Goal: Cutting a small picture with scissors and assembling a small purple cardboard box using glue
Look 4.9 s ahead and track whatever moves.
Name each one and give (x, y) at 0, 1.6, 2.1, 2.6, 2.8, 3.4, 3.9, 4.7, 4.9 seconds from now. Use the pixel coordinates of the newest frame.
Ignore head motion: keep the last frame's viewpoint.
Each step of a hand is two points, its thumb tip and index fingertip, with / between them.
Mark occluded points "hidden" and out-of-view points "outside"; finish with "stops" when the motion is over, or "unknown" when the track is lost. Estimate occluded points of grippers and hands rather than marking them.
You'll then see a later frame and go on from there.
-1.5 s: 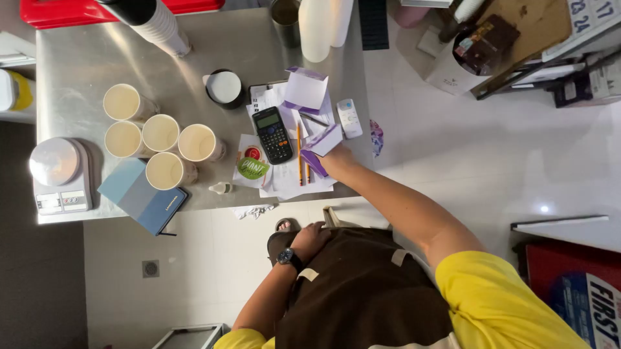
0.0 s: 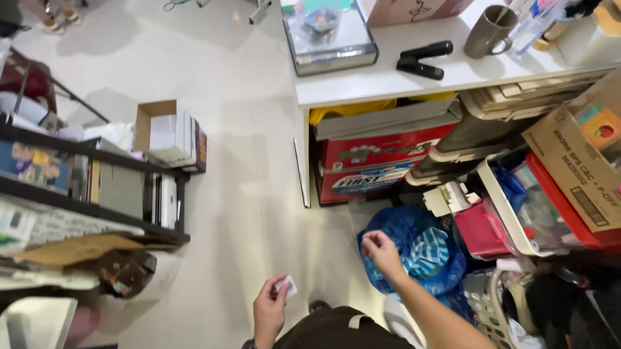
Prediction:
small printed paper picture: (287, 286) (299, 18) (296, 22) outside outside (347, 139) outside outside outside
orange-handled scissors: hidden outside outside outside outside (337, 139) (250, 331) outside outside
left hand: (287, 285)/(287, 279) (302, 17)/(298, 17) (299, 21)/(295, 22) outside outside (340, 137)/(343, 140) outside outside outside
right hand: (364, 239)/(364, 239) outside outside outside outside (324, 133)/(341, 145) (261, 293)/(264, 318) outside outside

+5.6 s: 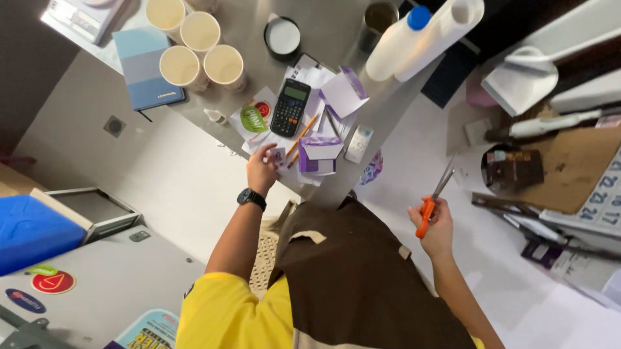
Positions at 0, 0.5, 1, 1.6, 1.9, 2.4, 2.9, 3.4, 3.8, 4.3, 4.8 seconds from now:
small printed paper picture: (277, 156) (280, 156) (274, 153) (285, 188) (297, 197) (297, 201) (303, 205) stops
orange-handled scissors: (433, 202) (417, 230) (379, 226) (309, 217) (309, 215) (309, 220) stops
left hand: (273, 154)/(274, 143) (279, 156)/(276, 143) (280, 156)/(276, 143) (284, 191)/(281, 177) (295, 199)/(290, 189) (297, 203)/(293, 187) (303, 207)/(307, 192) (306, 207)/(307, 193) stops
right hand: (409, 209)/(425, 199) (396, 234)/(413, 229) (360, 226)/(374, 223) (287, 224)/(299, 212) (287, 219)/(299, 210) (290, 225)/(299, 217) stops

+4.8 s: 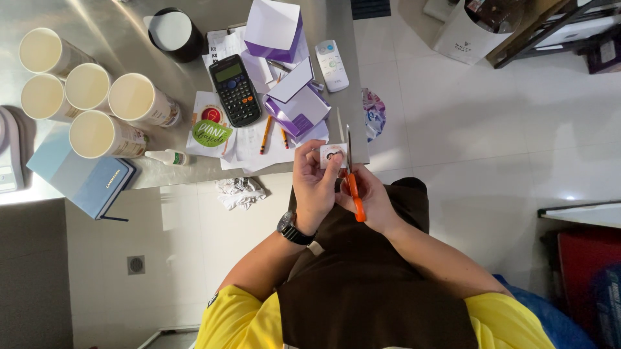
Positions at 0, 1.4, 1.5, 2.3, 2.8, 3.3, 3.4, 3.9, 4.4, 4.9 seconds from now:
orange-handled scissors: (351, 175) (355, 176) (354, 176) (358, 177) (361, 176) (363, 175) stops
left hand: (337, 158)/(323, 142) (340, 158)/(325, 142) (341, 158)/(326, 142) (338, 158)/(325, 142) (338, 159)/(323, 139) (337, 160)/(316, 132) (337, 160)/(316, 131) (335, 158)/(313, 127) (333, 157)/(313, 123) (331, 156)/(314, 121)
right hand: (331, 198)/(338, 178) (340, 204)/(346, 187) (340, 203)/(346, 187) (346, 203)/(353, 186) (351, 204)/(357, 187) (357, 203)/(360, 184) (356, 202)/(359, 184) (358, 200)/(360, 182) stops

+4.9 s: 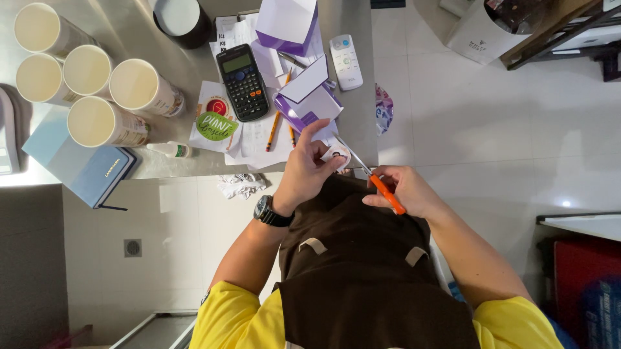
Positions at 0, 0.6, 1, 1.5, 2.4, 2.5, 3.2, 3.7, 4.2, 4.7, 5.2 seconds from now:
small printed paper picture: (338, 155) (334, 151) (339, 137) (341, 136) (344, 142) stops
orange-handled scissors: (372, 175) (370, 172) (369, 165) (360, 163) (362, 162) (361, 162) (363, 163) (366, 162) (370, 164) (373, 163) (377, 163)
left hand: (341, 159)/(326, 122) (338, 156)/(326, 117) (334, 143)/(318, 121) (338, 143)/(331, 125) (341, 147)/(336, 133) (341, 147)/(336, 133) (338, 148)/(334, 131) (339, 148)/(336, 132) (340, 149)/(336, 133) stops
right hand: (366, 202)/(369, 186) (366, 197)/(369, 181) (357, 189)/(364, 175) (343, 188)/(352, 171) (342, 185)/(350, 164) (342, 185)/(350, 165) (347, 190)/(356, 171) (351, 190)/(360, 172) (357, 192)/(365, 173) (364, 193)/(371, 171) (371, 193)/(374, 172)

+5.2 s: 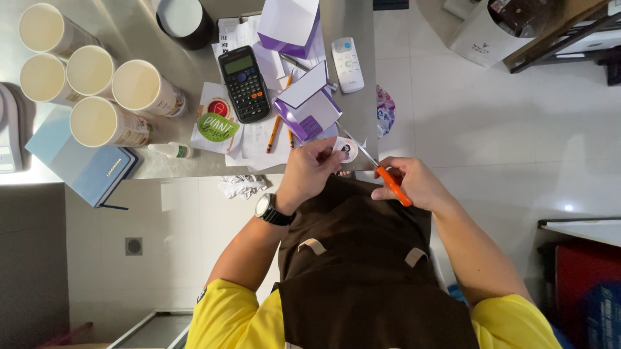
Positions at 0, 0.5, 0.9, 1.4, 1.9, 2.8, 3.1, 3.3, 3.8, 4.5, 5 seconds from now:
small printed paper picture: (345, 149) (347, 150) (347, 151) (348, 150) (345, 148) (334, 142) (336, 145) (337, 147) (339, 148) stops
orange-handled scissors: (377, 167) (380, 167) (382, 167) (382, 167) (381, 165) (357, 167) (355, 168) (356, 169) (359, 171) stops
left hand: (341, 155)/(338, 141) (342, 155)/(341, 141) (343, 156)/(345, 144) (343, 156)/(348, 147) (340, 156)/(344, 144) (328, 145)/(320, 132) (332, 150)/(324, 135) (332, 150)/(324, 137) (334, 153)/(327, 138) stops
right hand: (371, 197)/(374, 175) (373, 198)/(375, 175) (378, 199)/(379, 178) (381, 198)/(381, 176) (380, 194)/(379, 179) (348, 194)/(350, 178) (342, 194)/(346, 175) (342, 195)/(346, 175) (345, 198)/(348, 177) (347, 198)/(353, 178) (347, 199)/(354, 178)

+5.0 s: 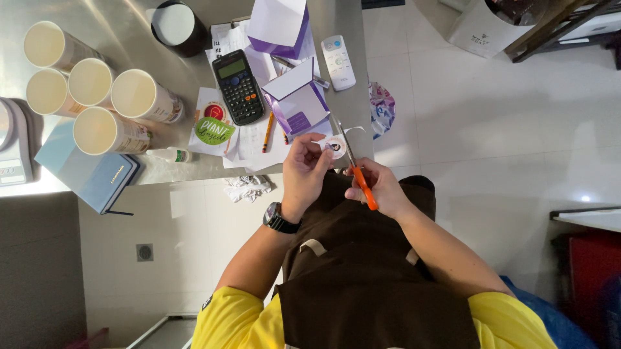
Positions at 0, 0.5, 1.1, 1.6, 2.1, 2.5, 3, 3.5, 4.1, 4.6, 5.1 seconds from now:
left hand: (329, 151)/(321, 138) (329, 151)/(322, 137) (330, 152)/(322, 139) (330, 153)/(322, 140) (330, 153)/(324, 140) (331, 154)/(325, 139) (337, 151)/(332, 141) (342, 155)/(329, 128) (339, 157)/(328, 128) stops
right hand: (342, 196)/(348, 175) (343, 195)/(351, 174) (343, 197)/(350, 177) (343, 195)/(352, 176) (350, 198)/(357, 178) (355, 199)/(361, 178) (341, 197)/(348, 176) (342, 193)/(348, 172) (346, 194)/(354, 174) (353, 197)/(359, 176) (357, 198)/(362, 178)

